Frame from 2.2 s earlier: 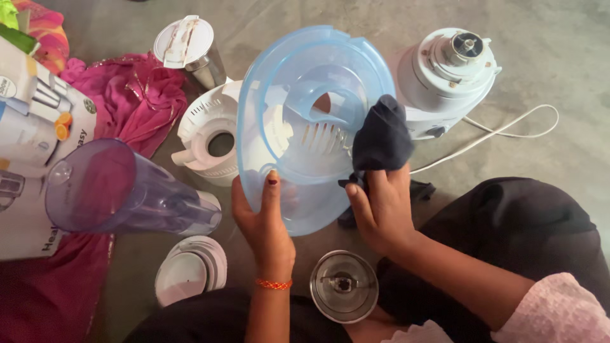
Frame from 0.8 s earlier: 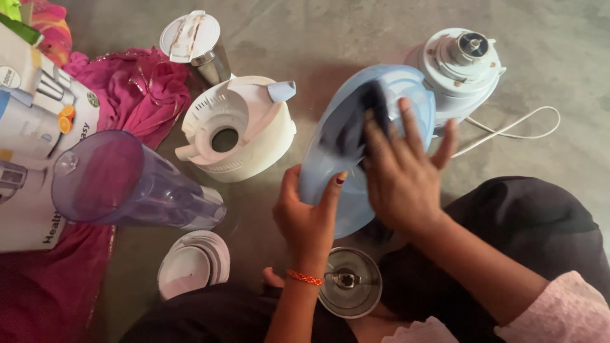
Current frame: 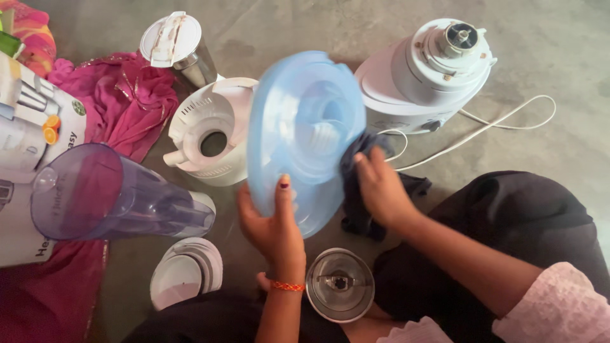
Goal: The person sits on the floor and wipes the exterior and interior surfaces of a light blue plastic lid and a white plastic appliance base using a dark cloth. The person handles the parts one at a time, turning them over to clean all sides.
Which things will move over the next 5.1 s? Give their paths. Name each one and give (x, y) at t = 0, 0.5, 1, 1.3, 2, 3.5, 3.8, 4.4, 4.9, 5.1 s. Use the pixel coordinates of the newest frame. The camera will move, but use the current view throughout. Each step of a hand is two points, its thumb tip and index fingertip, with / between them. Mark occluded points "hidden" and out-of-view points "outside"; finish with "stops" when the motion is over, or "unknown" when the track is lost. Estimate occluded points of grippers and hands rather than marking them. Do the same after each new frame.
light blue plastic lid: (305, 141) (267, 131) (311, 123) (309, 129) (355, 157) (334, 178) (345, 181) (355, 210) (382, 158) (371, 149)
dark cloth: (362, 181) (345, 192) (397, 135) (369, 139) (351, 147) (387, 113) (402, 101) (362, 169) (454, 86) (446, 100)
left hand: (282, 179)/(269, 175) (250, 179)/(238, 169) (276, 179)/(263, 161) (276, 177)/(267, 166) (313, 183)/(306, 175) (284, 181)/(288, 175) (303, 186)/(302, 180) (360, 221)/(332, 186) (359, 210)/(326, 180) (345, 203)/(317, 182)
right hand: (359, 156)/(363, 161) (329, 204)/(348, 198) (409, 118)/(405, 118) (362, 175)/(362, 158) (337, 185)/(350, 168) (379, 143)/(369, 109) (395, 115)/(397, 115) (366, 182)/(382, 156) (486, 75)/(442, 74) (459, 96)/(417, 91)

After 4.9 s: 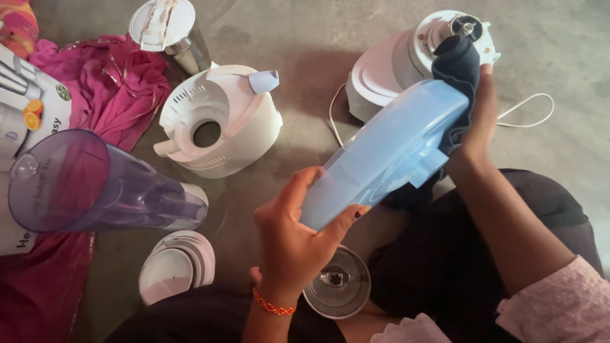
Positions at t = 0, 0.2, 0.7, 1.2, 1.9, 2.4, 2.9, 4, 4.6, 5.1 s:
light blue plastic lid: (383, 152) (372, 143) (363, 117) (335, 175) (340, 223) (352, 193) (293, 155) (339, 199) (349, 166) (326, 197)
dark cloth: (457, 81) (448, 95) (435, 152) (402, 132) (344, 192) (422, 138) (387, 185) (380, 158) (435, 179) (415, 136)
left hand: (360, 206)/(326, 174) (345, 199)/(316, 176) (318, 184)/(298, 158) (291, 188)/(276, 165) (369, 226)/(340, 196) (352, 233)/(309, 192) (232, 221)/(229, 184) (376, 224)/(343, 177) (200, 192)/(223, 205) (178, 214)/(215, 223)
right hand: (491, 70)/(445, 69) (462, 92)/(419, 85) (442, 105)/(406, 101) (422, 118)/(400, 123) (359, 189)/(367, 179) (432, 95)/(387, 136) (388, 134)/(361, 139) (399, 143)/(394, 170) (463, 97)/(434, 96) (428, 119)/(398, 138)

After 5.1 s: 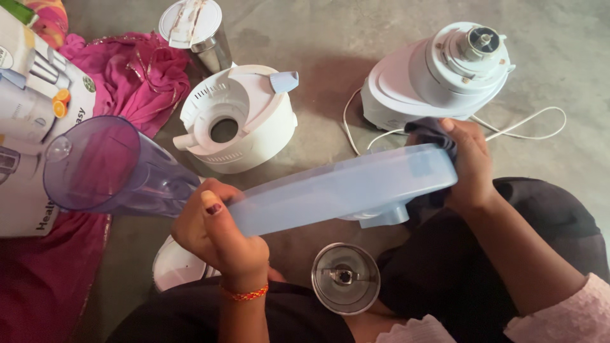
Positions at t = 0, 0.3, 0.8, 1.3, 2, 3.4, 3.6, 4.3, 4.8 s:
light blue plastic lid: (343, 191) (330, 188) (334, 206) (341, 195) (341, 185) (346, 192) (341, 188) (340, 188) (341, 199)
dark cloth: (431, 138) (429, 147) (432, 167) (388, 157) (397, 181) (392, 189) (388, 194) (384, 200) (426, 183)
left hand: (209, 194)/(237, 209) (253, 188)/(257, 201) (321, 189)/(315, 205) (301, 194)/(295, 209) (289, 189)/(284, 207) (314, 186)/(306, 203) (303, 190)/(298, 206) (311, 184)/(299, 207) (354, 188)/(332, 213)
right hand: (445, 121)/(414, 139) (450, 119)/(435, 129) (370, 224)/(350, 186) (399, 151)/(385, 153) (408, 140)/(380, 90) (397, 135)/(351, 117) (400, 122)/(352, 126) (407, 129)/(352, 147) (382, 198)/(358, 194)

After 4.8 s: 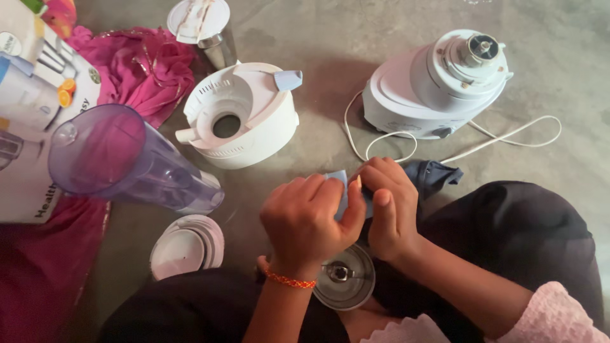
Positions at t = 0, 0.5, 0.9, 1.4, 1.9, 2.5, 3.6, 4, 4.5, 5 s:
light blue plastic lid: (341, 192) (362, 186) (362, 190) (357, 186) (343, 186) (353, 191) (356, 187) (354, 188) (341, 189) (348, 177)
dark cloth: (424, 179) (395, 205) (397, 195) (394, 205) (391, 204) (391, 209) (394, 207) (390, 210) (388, 205) (395, 201)
left hand: (354, 182)/(332, 206) (321, 157)/(326, 177) (335, 169)/(333, 189) (285, 172)/(304, 199) (259, 171)/(282, 200) (298, 170)/(306, 199) (305, 170)/(308, 204) (273, 168)/(294, 199) (327, 166)/(322, 196) (279, 146)/(283, 160)
right hand: (381, 191)/(357, 190) (441, 125)/(397, 155) (438, 149)/(390, 178) (449, 120)/(394, 166) (430, 123)/(388, 164) (442, 147)/(386, 177) (437, 142)/(391, 177) (443, 121)/(395, 163) (427, 146)/(382, 183) (470, 108)/(425, 152)

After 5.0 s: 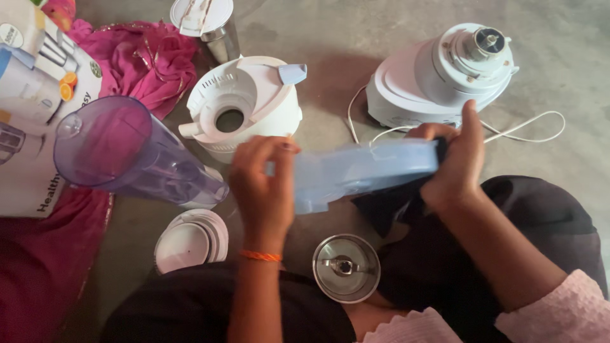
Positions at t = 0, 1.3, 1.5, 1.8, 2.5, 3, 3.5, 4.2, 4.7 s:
light blue plastic lid: (355, 171) (354, 183) (347, 187) (341, 185) (363, 162) (349, 185) (350, 180) (343, 185) (363, 189)
dark cloth: (400, 195) (404, 189) (385, 193) (375, 191) (403, 188) (380, 182) (371, 181) (364, 196) (397, 187)
left hand: (287, 139)/(290, 154) (323, 163)/(319, 179) (323, 164)/(317, 181) (319, 163)/(316, 177) (252, 170)/(273, 191) (327, 167)/(328, 190) (297, 167)/(324, 185) (319, 173)/(330, 191) (330, 166)/(335, 187)
right hand: (476, 102)/(431, 146) (429, 194)/(441, 163) (410, 212)/(412, 154) (381, 168)/(387, 154) (438, 111)/(402, 113) (392, 164)/(366, 145) (389, 165)/(381, 133) (388, 184)/(369, 168) (403, 162)/(401, 164)

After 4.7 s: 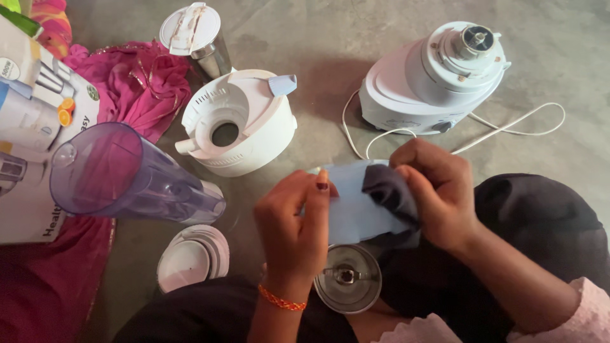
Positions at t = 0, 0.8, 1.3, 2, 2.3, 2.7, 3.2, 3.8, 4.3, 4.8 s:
light blue plastic lid: (355, 202) (363, 193) (354, 194) (366, 172) (362, 178) (351, 194) (364, 192) (367, 189) (355, 206) (328, 189)
dark cloth: (391, 195) (439, 118) (399, 168) (348, 212) (385, 190) (378, 183) (411, 160) (436, 119) (397, 179) (433, 182)
left hand: (319, 181)/(327, 201) (275, 209)/(280, 194) (309, 181)/(321, 198) (316, 189)/(325, 205) (343, 193)/(345, 198) (312, 186)/(324, 205) (289, 189)/(311, 203) (245, 192)/(278, 211) (331, 195)/(324, 227) (354, 194)/(342, 222)
right hand: (394, 171)/(393, 172) (401, 139)/(395, 137) (412, 141)/(416, 159) (368, 196)/(363, 183) (400, 169)/(402, 174) (397, 169)/(383, 157) (422, 128)/(381, 128) (440, 98)/(395, 103) (399, 136)/(360, 145) (351, 222)/(339, 159)

